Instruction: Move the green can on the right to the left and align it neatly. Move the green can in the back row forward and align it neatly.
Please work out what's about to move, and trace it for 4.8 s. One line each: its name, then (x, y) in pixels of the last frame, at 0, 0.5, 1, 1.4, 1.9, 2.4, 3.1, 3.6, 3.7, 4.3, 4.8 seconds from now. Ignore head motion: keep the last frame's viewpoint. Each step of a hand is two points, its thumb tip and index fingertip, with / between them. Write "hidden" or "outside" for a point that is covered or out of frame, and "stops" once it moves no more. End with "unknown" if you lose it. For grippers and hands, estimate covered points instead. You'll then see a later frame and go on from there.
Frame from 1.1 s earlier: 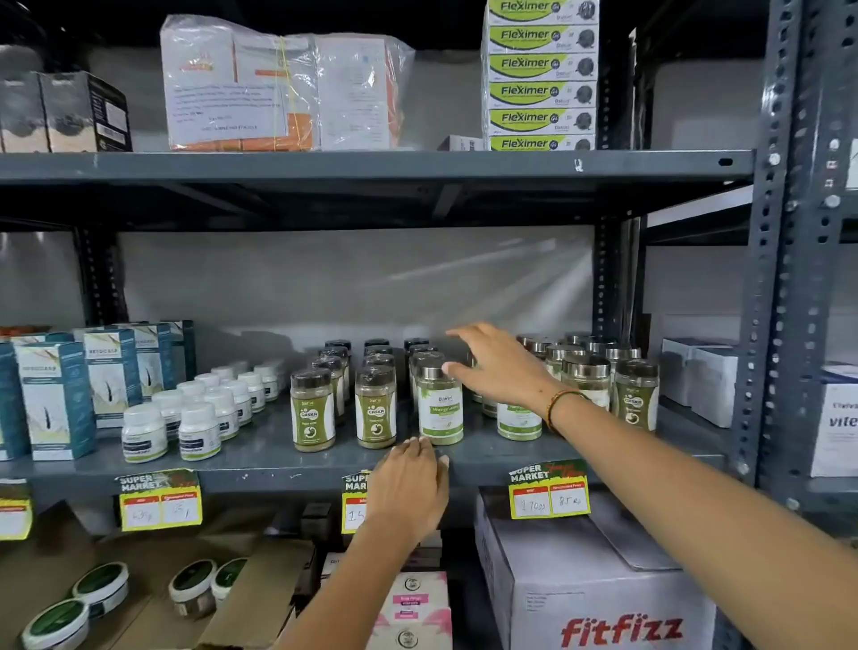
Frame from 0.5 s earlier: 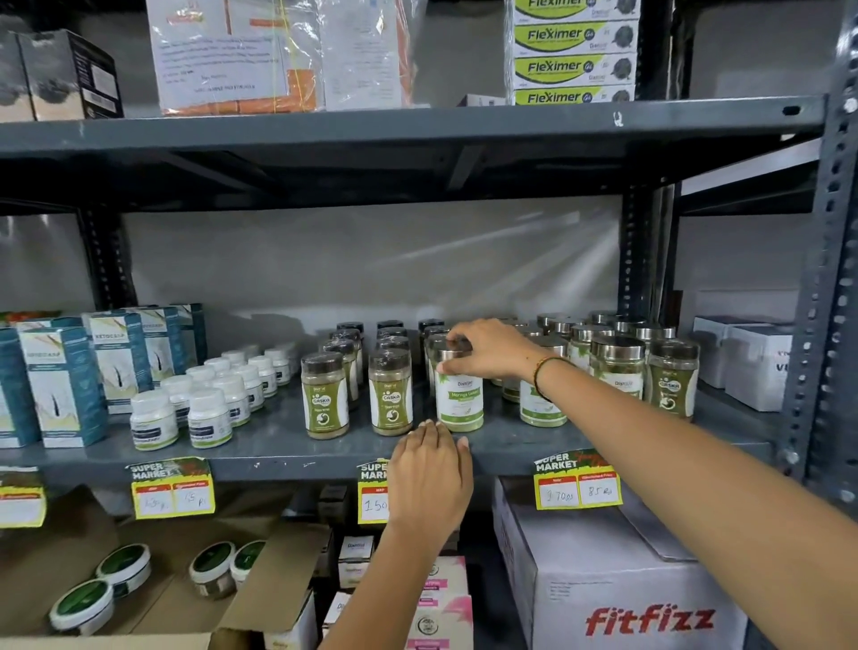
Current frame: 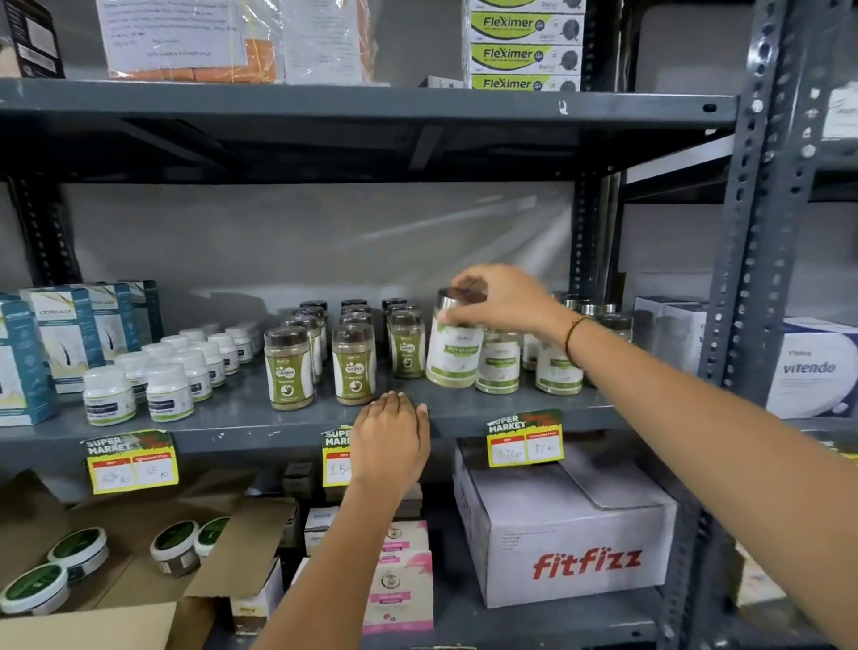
silver-lidded jar with white and green label: (456, 340) (627, 349) (657, 357) stops
dark-lidded jar with olive green label: (613, 335) (613, 335) (613, 335) (613, 335) (613, 335) (611, 344) (509, 259) (426, 351) (422, 358) stops
right hand: (438, 315)/(448, 290) (596, 315)/(620, 300) (630, 331)/(657, 317) (627, 335)/(660, 326) (601, 315)/(618, 284) (591, 338)/(598, 312) (493, 256)/(498, 222) (410, 345)/(407, 312) (407, 350)/(403, 319) (402, 343)/(404, 304) (520, 294)/(523, 272)

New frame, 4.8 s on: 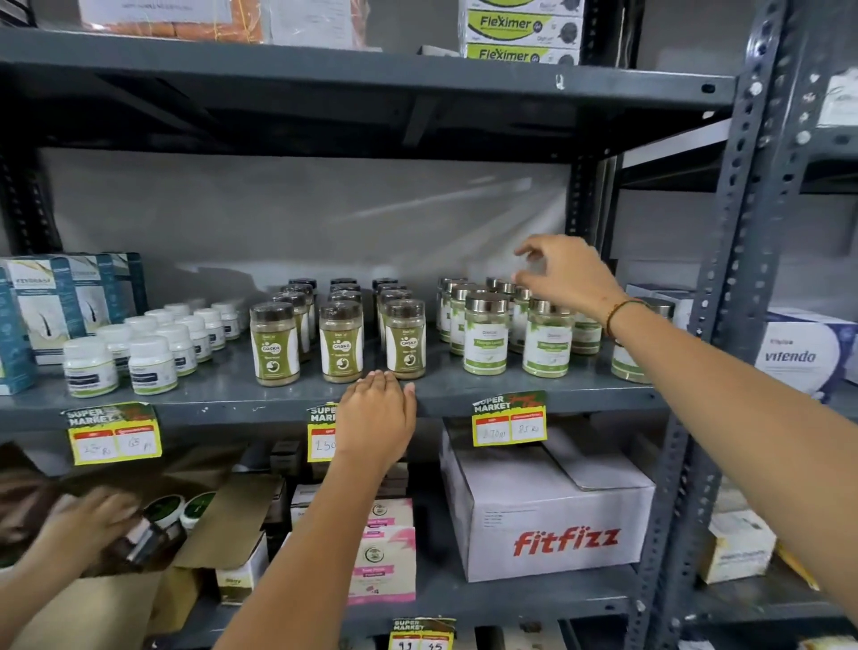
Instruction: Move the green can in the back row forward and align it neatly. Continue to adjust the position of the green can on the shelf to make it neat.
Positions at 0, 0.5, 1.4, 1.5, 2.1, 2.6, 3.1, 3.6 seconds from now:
silver-lidded jar with white and green label: (635, 344) (641, 341) (609, 337) stops
right hand: (510, 274)/(514, 253) (604, 303)/(635, 301) (581, 319)/(596, 303) (580, 320)/(596, 304) (570, 273)/(585, 267) (532, 317)/(541, 290) (518, 291)/(537, 262) (395, 326)/(395, 291)

